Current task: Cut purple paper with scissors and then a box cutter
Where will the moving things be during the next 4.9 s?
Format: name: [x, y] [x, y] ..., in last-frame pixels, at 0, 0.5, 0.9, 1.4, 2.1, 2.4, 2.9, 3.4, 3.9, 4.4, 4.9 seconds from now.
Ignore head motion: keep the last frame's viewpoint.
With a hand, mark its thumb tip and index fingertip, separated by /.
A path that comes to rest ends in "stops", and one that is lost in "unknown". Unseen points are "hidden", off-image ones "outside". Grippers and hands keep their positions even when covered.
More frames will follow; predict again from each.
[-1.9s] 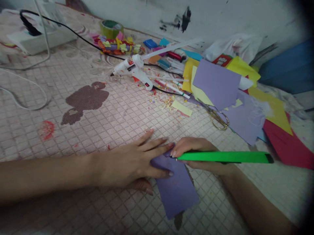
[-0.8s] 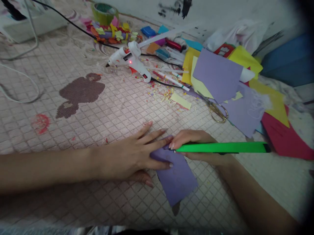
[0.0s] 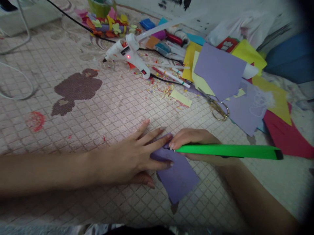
small purple paper piece: [175, 172] [175, 170] [174, 170] [174, 170] [176, 168] [176, 168] [178, 166] [178, 164] [178, 162] stops
green box cutter: [226, 151] [221, 146] [221, 147] [222, 148] [222, 147] [222, 146] [223, 147] [221, 146] [220, 146] [223, 146] [225, 149]
left hand: [152, 181]/[171, 166] [152, 181]/[171, 163] [152, 182]/[170, 164] [150, 175]/[169, 159] [152, 177]/[172, 160] [150, 181]/[172, 163] [154, 182]/[173, 162] [151, 194]/[172, 164] [153, 192]/[172, 163] [153, 196]/[171, 165] [156, 188]/[172, 163]

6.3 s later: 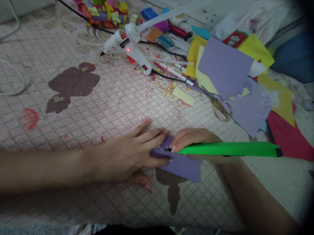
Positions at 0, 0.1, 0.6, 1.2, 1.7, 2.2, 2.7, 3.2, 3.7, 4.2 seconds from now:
green box cutter: [226, 149] [225, 150] [226, 149] [226, 151] [228, 149] [229, 153] [233, 160] [226, 143] [235, 159] [233, 156]
left hand: [153, 188]/[170, 162] [153, 188]/[171, 162] [151, 188]/[170, 163] [153, 190]/[172, 162] [150, 184]/[169, 163] [161, 168]/[161, 147] [160, 160]/[161, 144] [160, 161]/[157, 148] [159, 160]/[162, 144] [159, 173]/[161, 148]
right hand: [190, 159]/[175, 152] [188, 159]/[174, 153] [189, 159]/[174, 153] [188, 160]/[174, 153] [187, 159]/[174, 152] [185, 159]/[172, 152] [185, 163]/[173, 154] [187, 158]/[173, 150] [183, 161]/[174, 153] [184, 160]/[174, 152]

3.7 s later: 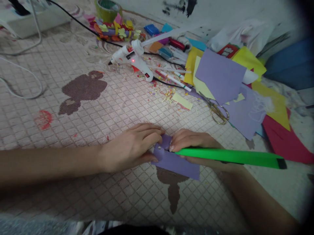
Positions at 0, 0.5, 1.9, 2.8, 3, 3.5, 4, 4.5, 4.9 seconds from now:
green box cutter: [228, 156] [226, 154] [219, 134] [218, 134] [218, 134] [218, 135] [221, 137] [227, 148] [227, 148]
left hand: [160, 159]/[163, 144] [160, 171]/[162, 148] [154, 171]/[168, 155] stops
right hand: [182, 159]/[173, 152] [183, 158]/[173, 151] [186, 145]/[177, 140] [186, 146]/[176, 141] [186, 147]/[176, 141] [186, 146]/[175, 141] [184, 148]/[175, 143] [184, 149]/[177, 143] unknown

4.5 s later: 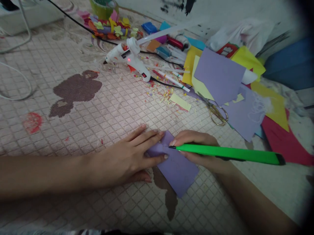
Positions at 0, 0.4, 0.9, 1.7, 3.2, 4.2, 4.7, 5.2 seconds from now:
green box cutter: [227, 153] [226, 153] [226, 153] [235, 161] [230, 168] [232, 171] [230, 167] [229, 168]
left hand: [152, 177]/[166, 158] [151, 177]/[166, 158] [151, 176]/[166, 158] [152, 177]/[167, 159] [149, 180]/[166, 161] [150, 179]/[166, 160] [149, 185]/[169, 165] [152, 187]/[170, 164]

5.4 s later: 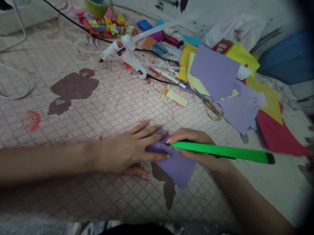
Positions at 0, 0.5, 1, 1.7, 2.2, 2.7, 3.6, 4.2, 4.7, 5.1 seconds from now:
green box cutter: [220, 151] [221, 148] [219, 147] [218, 148] [218, 151] [218, 150] [214, 146] [215, 146] [216, 148] [218, 149]
left hand: [149, 179]/[167, 158] [150, 180]/[169, 159] [143, 181]/[166, 159] [143, 183]/[165, 158] [144, 183]/[165, 158] [145, 183]/[166, 158] [149, 180]/[166, 158] [149, 178]/[167, 157] stops

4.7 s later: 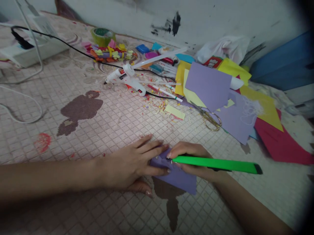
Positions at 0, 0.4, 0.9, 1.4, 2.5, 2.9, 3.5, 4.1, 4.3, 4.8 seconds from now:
small purple paper piece: [174, 170] [174, 170] [174, 168] [174, 167] [174, 167] [174, 167] [174, 163] stops
green box cutter: [215, 164] [217, 166] [218, 168] [216, 167] [214, 161] [214, 161] [214, 159] [212, 158] [212, 158] [214, 161]
right hand: [177, 164]/[171, 160] [177, 165]/[170, 161] [178, 167]/[171, 163] [178, 167]/[171, 163] [183, 168]/[172, 162] [182, 167]/[172, 161] stops

